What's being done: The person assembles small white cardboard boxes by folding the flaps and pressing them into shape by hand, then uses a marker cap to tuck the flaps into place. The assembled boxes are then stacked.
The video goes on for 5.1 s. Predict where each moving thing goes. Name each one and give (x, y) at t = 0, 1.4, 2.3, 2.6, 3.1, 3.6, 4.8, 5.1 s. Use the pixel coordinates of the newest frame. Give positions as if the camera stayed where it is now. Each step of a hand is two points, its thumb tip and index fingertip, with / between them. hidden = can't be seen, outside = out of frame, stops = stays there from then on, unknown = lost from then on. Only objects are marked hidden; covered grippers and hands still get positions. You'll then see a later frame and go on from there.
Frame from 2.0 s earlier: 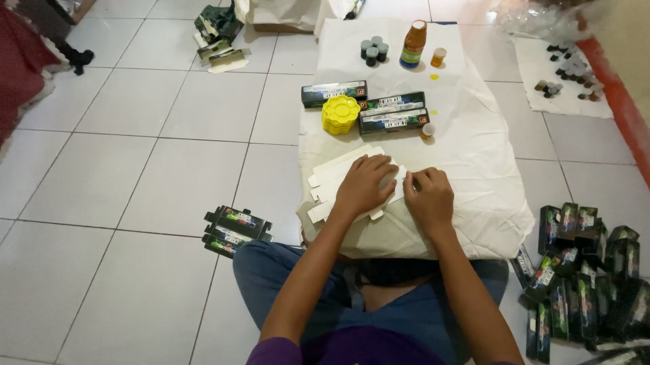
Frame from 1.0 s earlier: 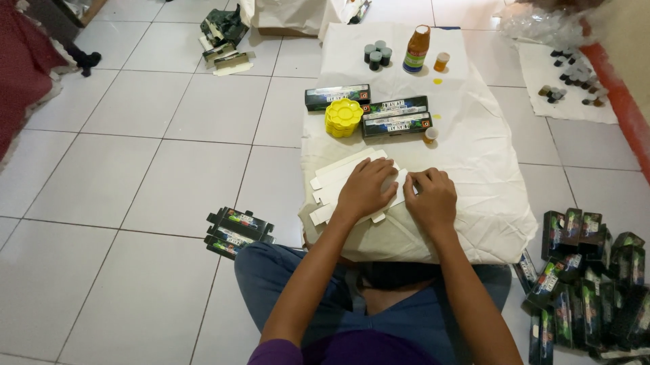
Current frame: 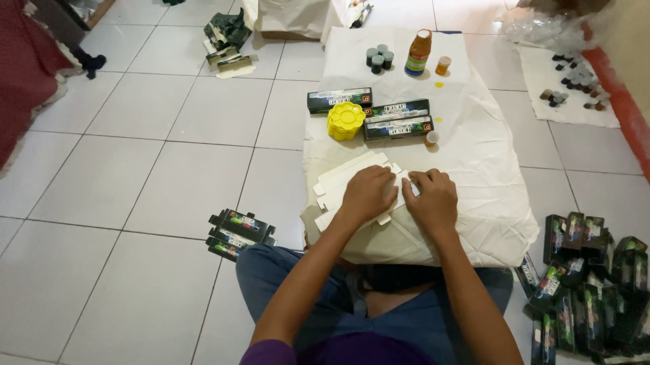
right hand: (404, 179)/(411, 177) (406, 183)/(407, 164) (400, 190)/(401, 182) (406, 188)/(405, 184) (409, 184)/(410, 185) (404, 188)/(402, 179) (407, 185)/(408, 185) (408, 185)/(408, 186)

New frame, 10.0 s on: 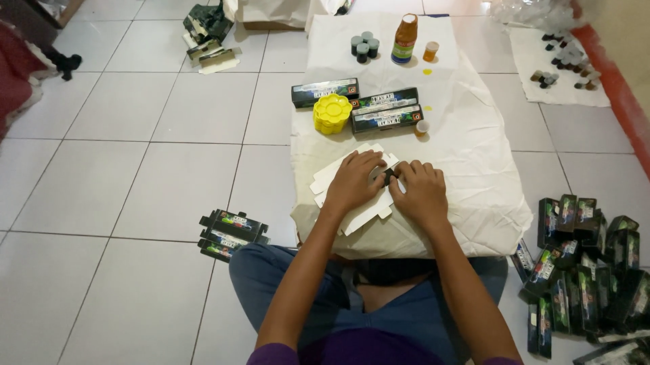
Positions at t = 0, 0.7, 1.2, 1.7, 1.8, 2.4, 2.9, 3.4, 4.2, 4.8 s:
left hand: (383, 177)/(384, 166) (383, 176)/(384, 166) (383, 179)/(385, 166) (382, 180)/(386, 166) (383, 181)/(386, 166) (377, 173)/(379, 149) (380, 163)/(364, 129) (374, 164)/(358, 128) (373, 165)/(356, 128) (378, 171)/(381, 158)
right hand: (392, 180)/(398, 176) (390, 178)/(393, 172) (396, 176)/(399, 176) (394, 177)/(399, 174) (393, 180)/(397, 173) (396, 183)/(396, 171) (401, 173)/(402, 167) (406, 166)/(405, 174) (396, 185)/(399, 174) (383, 190)/(402, 190)

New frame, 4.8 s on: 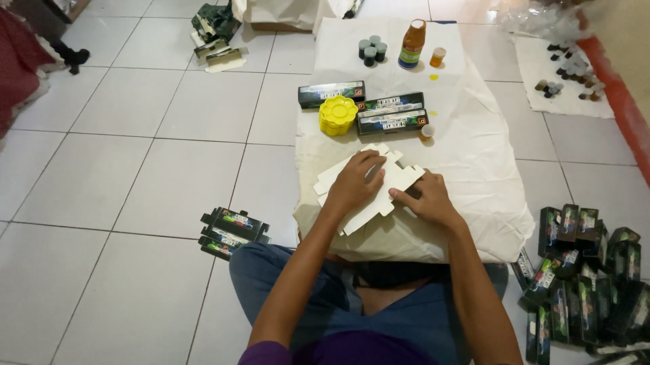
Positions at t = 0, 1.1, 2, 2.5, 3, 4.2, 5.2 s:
right hand: (386, 193)/(405, 193) (400, 182)/(402, 179) (398, 180)/(395, 175) stops

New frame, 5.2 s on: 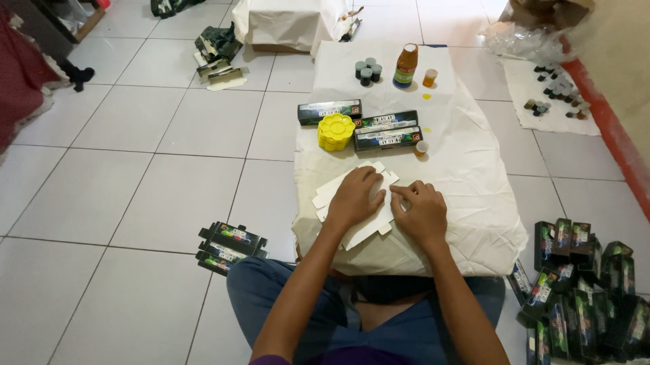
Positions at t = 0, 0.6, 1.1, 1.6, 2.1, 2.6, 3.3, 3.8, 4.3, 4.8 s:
right hand: (393, 194)/(394, 194) (398, 192)/(399, 195) (399, 193)/(402, 199) (392, 197)/(392, 190) (397, 193)/(398, 190) (399, 194)/(393, 180) (404, 190)/(401, 178) (409, 189)/(407, 183) (407, 191)/(405, 184) (398, 194)/(398, 195)

